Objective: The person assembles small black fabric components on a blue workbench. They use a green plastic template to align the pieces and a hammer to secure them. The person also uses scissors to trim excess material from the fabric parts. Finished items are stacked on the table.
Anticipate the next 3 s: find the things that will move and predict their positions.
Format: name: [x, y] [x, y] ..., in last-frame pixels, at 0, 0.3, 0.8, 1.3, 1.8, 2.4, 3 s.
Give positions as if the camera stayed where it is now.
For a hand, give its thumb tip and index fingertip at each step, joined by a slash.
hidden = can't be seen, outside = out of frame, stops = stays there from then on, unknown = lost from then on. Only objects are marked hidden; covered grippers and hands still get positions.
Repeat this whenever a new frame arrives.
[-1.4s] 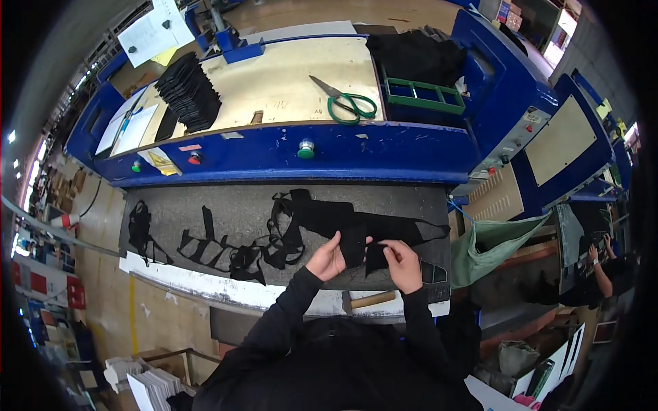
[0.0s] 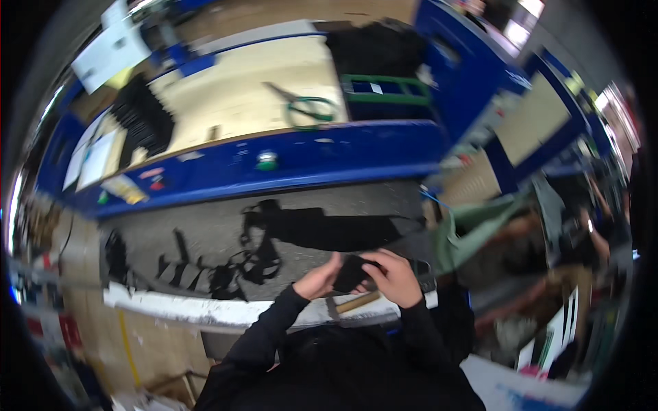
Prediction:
small stack of black fabric pieces: [351, 273] [369, 279] [361, 295] [345, 317] [341, 244] [359, 225] [363, 223]
small green template frame: [419, 268] [419, 268] [419, 268] [414, 270] [377, 231] [383, 232] [387, 231]
left hand: [336, 251]/[365, 267] [359, 250]/[384, 270] [360, 289]/[371, 289] [350, 321]/[357, 307] [354, 249]/[349, 244] [365, 230]/[364, 218] [366, 231]/[368, 215]
right hand: [369, 268]/[366, 259] [385, 274]/[387, 265] [374, 291]/[375, 275] [424, 271]/[422, 262] [390, 227]/[388, 221] [395, 244]/[399, 242] [395, 247]/[398, 243]

